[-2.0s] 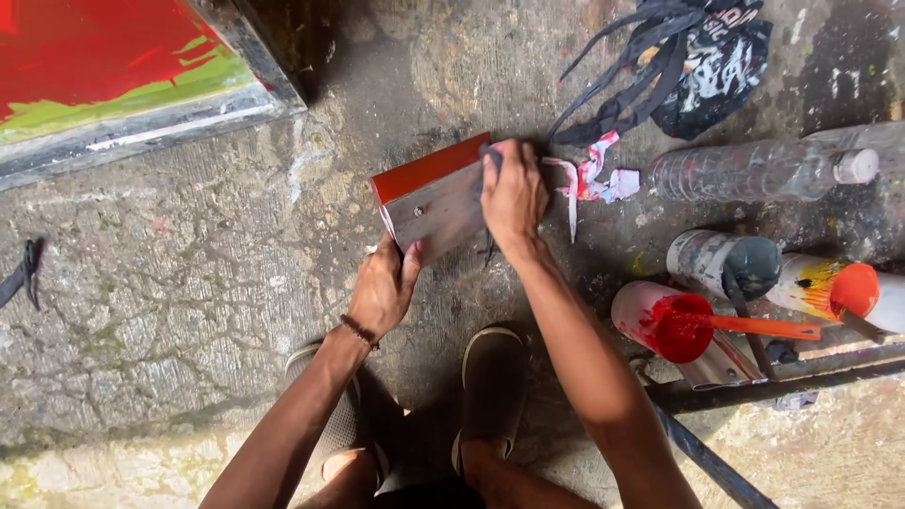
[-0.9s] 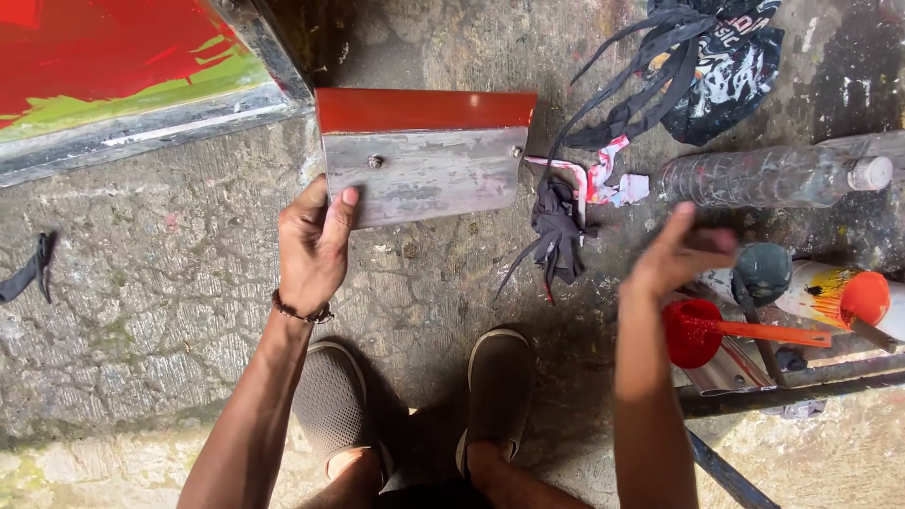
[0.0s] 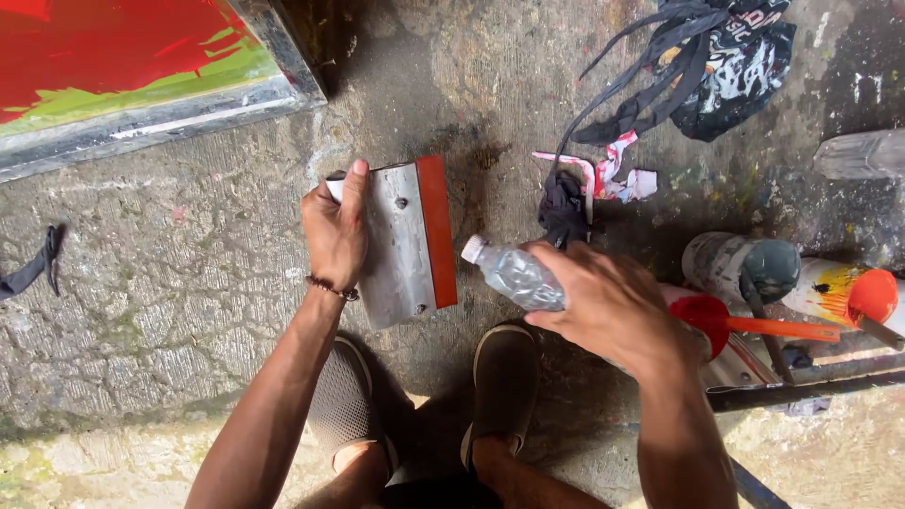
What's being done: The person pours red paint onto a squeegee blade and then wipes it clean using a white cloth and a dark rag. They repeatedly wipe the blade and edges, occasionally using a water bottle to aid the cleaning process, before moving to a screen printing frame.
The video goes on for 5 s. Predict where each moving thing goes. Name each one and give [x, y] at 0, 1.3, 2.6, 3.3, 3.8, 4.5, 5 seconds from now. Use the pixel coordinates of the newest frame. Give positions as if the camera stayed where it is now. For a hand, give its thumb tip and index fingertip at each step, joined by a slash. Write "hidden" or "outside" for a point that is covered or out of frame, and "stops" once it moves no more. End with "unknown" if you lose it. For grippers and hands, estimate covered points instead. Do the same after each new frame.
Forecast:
metal squeegee with orange blade: [400, 240] [403, 240] [425, 252] [437, 264] [450, 269] [435, 261] [444, 268]
dark grey rag: [563, 209] [563, 209] [464, 220] [468, 209] [485, 180] [475, 206] [485, 187]
clear plastic bottle with white cap: [566, 290] [784, 173] [774, 169] stops
left hand: [361, 171]/[357, 210] [344, 168]/[345, 211] [373, 172]/[384, 215] [380, 181]/[394, 225] [406, 187]/[412, 233] [386, 180]/[394, 227] [403, 184]/[405, 232]
right hand: [537, 330]/[533, 259] [743, 165]/[808, 201] [449, 217]/[452, 202] [455, 207]/[455, 196] [465, 177]/[472, 162] [462, 214]/[469, 203] [468, 192]/[484, 180]

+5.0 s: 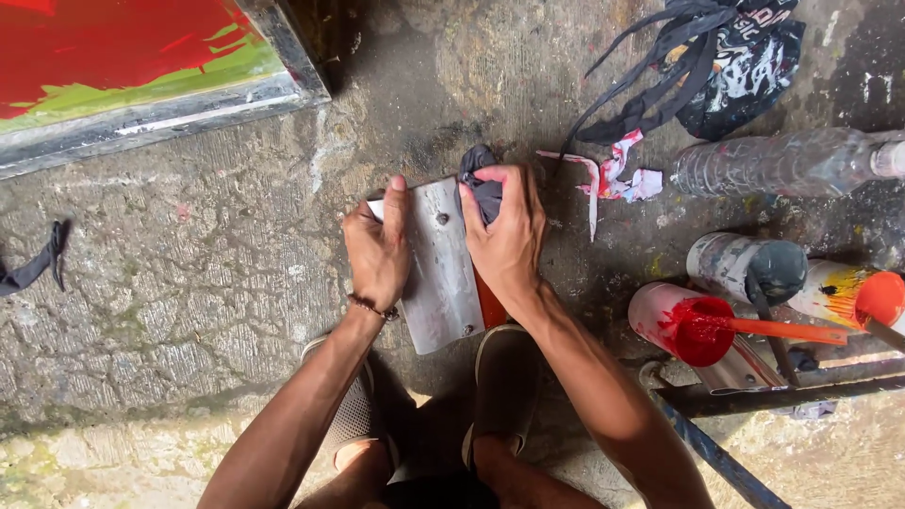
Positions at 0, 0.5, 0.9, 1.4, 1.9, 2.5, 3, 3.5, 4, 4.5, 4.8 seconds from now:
metal squeegee with orange blade: [441, 263] [405, 226] [364, 197] [394, 225] [394, 219] [429, 249] [393, 216] [374, 205] [389, 212] [383, 203] [410, 220]
dark grey rag: [481, 181] [467, 216] [487, 262] [518, 236] [476, 228] [481, 213] [474, 229] [483, 257] [492, 257] [554, 177] [454, 161]
left hand: [400, 178]/[403, 226] [339, 150]/[358, 196] [253, 140]/[285, 174] [305, 148]/[330, 181] [302, 142]/[330, 178] [349, 148]/[386, 189] [304, 140]/[344, 181] [304, 151]/[343, 173] [310, 162]/[343, 189] [306, 180]/[334, 198] [401, 223]/[386, 229]
right hand: [465, 186]/[482, 174] [454, 225]/[473, 216] [472, 264]/[490, 254] [523, 212]/[530, 203] [458, 243]/[463, 231] [465, 220]/[471, 211] [455, 239]/[461, 230] [445, 299]/[456, 297] [461, 295]/[479, 291] [584, 158]/[586, 143] [444, 189]/[451, 180]

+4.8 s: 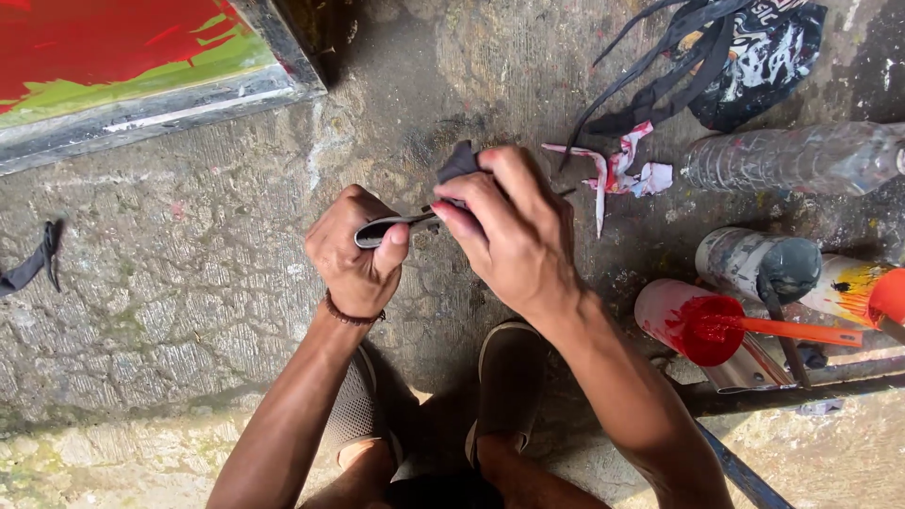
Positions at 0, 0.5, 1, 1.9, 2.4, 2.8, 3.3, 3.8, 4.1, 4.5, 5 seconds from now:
metal squeegee with orange blade: [413, 221] [426, 219] [472, 146] [432, 157] [433, 182] [436, 187] [427, 168] [417, 149] [411, 149] [415, 151] [452, 163]
dark grey rag: [461, 167] [522, 192] [530, 199] [542, 204] [542, 204] [542, 204] [542, 204] [542, 204] [542, 204] [542, 204] [578, 189]
clear plastic bottle with white cap: [793, 158] [793, 158] [793, 158] [804, 136] [591, 276] [589, 263] [577, 279] [593, 254] [812, 139] [835, 152] [835, 152]
left hand: [404, 225]/[388, 230] [341, 222]/[384, 225] [418, 194]/[426, 191] [399, 204]/[393, 229] [359, 203]/[396, 206] [377, 199]/[401, 234] [361, 178]/[392, 208] [340, 177]/[385, 197] [337, 175]/[379, 211] [339, 178]/[355, 217] [382, 179]/[413, 208]
right hand: [449, 191]/[456, 182] [486, 215]/[492, 200] [510, 244]/[515, 222] [767, 135]/[876, 146] [560, 280]/[542, 223] [559, 263]/[555, 201] [550, 292]/[541, 235] [558, 273]/[566, 224] [780, 127]/[903, 142] [746, 168]/[793, 191] [595, 184]/[589, 181]

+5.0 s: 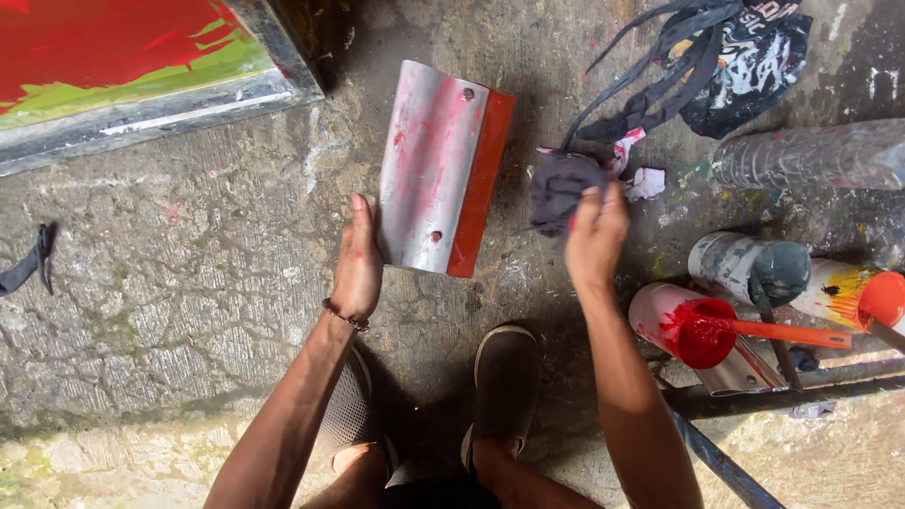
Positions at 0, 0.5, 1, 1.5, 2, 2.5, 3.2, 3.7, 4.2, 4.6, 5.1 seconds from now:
metal squeegee with orange blade: [444, 170] [477, 179] [486, 192] [487, 219] [492, 202] [484, 203] [472, 205] [470, 190] [488, 213] [495, 226] [488, 236]
dark grey rag: [563, 192] [479, 201] [479, 195] [509, 146] [449, 213] [440, 269] [512, 181] [484, 225] [538, 166] [542, 150] [514, 154]
left hand: [375, 185]/[406, 213] [403, 223]/[429, 261] [424, 231]/[434, 275] [428, 248]/[436, 251] [422, 241]/[431, 281] [407, 224]/[449, 259] [387, 244]/[419, 246] [381, 231]/[418, 251] [429, 258]/[441, 276] [460, 288]/[455, 267] [471, 281]/[450, 282]
right hand: [586, 191]/[580, 188] [471, 212]/[478, 197] [481, 207]/[483, 198] [486, 159]/[482, 137] [450, 212]/[438, 205] [433, 264]/[418, 245] [495, 194]/[484, 183] [485, 234]/[475, 231] [510, 178]/[511, 169] [515, 137]/[521, 126] [496, 168]/[490, 162]

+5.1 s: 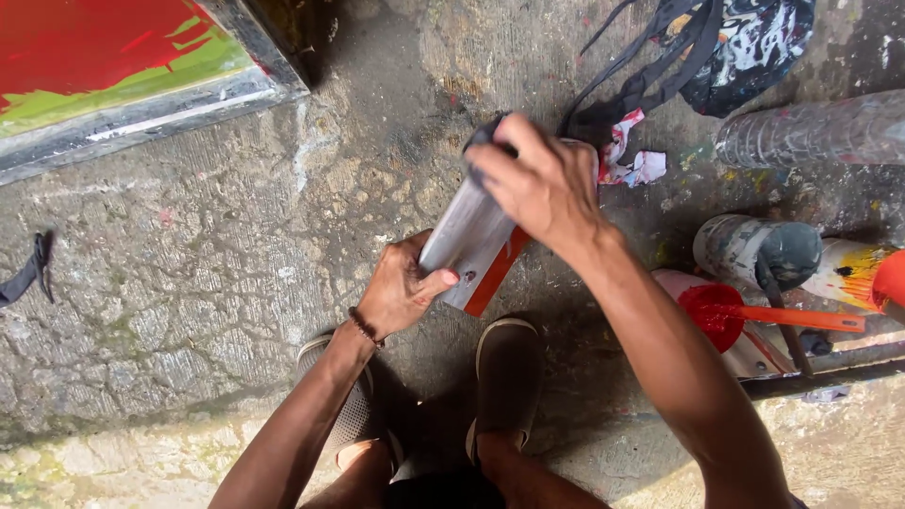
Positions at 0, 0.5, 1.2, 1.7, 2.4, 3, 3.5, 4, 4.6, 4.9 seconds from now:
metal squeegee with orange blade: [482, 226] [483, 170] [472, 184] [447, 151] [473, 184] [477, 184] [407, 143] [443, 158] [441, 158] [395, 140]
dark grey rag: [486, 141] [442, 235] [480, 173] [438, 226] [556, 107] [545, 117] [466, 272] [498, 207] [489, 173] [463, 267]
left hand: [465, 274]/[446, 274] [388, 214]/[420, 228] [423, 230]/[437, 260] [379, 209]/[414, 240] [425, 249]/[447, 237] [433, 226]/[441, 256] [357, 204]/[383, 234] [380, 220]/[402, 247] [396, 224]/[421, 241] [347, 206]/[380, 228]
right hand: [488, 156]/[481, 150] [443, 255]/[424, 236] [487, 167]/[489, 158] [435, 237]/[435, 235] [554, 92]/[562, 91] [545, 109]/[551, 105] [467, 271]/[465, 262] [501, 197]/[502, 177] [481, 163]/[489, 156] [453, 265]/[458, 257]

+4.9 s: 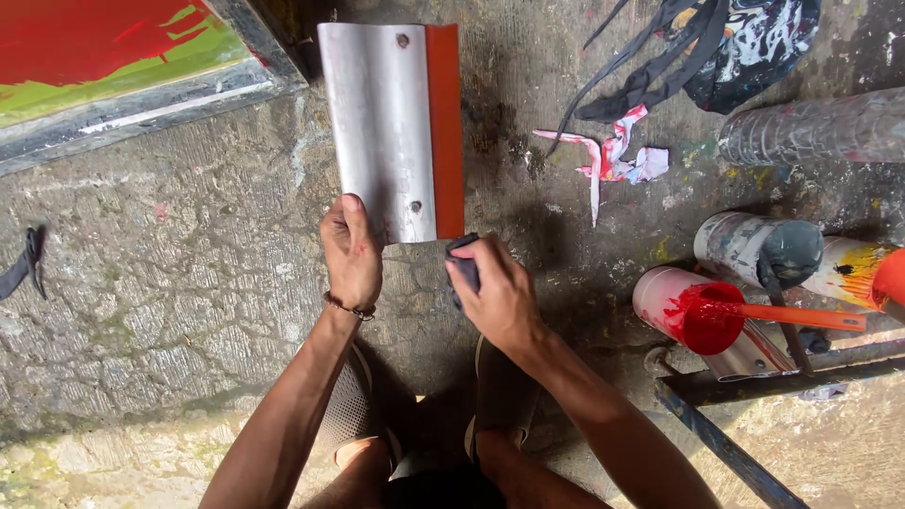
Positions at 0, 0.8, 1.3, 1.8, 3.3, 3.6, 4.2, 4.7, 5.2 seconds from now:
metal squeegee with orange blade: [396, 134] [381, 133] [385, 135] [441, 155] [432, 161] [475, 191] [433, 157] [464, 181] [428, 164]
dark grey rag: [464, 264] [505, 205] [506, 200] [502, 210] [531, 222] [556, 129] [505, 222] [584, 209] [548, 176]
left hand: [346, 201]/[380, 224] [318, 201]/[351, 230] [324, 199]/[357, 233] [380, 220]/[412, 235] [362, 203]/[390, 230] [406, 210]/[436, 212] [385, 186]/[417, 200] [418, 244]/[415, 234] [395, 238]/[402, 233]
right hand: [454, 262]/[459, 254] [529, 198]/[541, 203] [523, 244]/[531, 245] [501, 196]/[499, 193] [561, 204]/[564, 201] [568, 100]/[578, 95] [479, 241]/[475, 246] [669, 147]/[675, 142] [588, 138]/[588, 125]

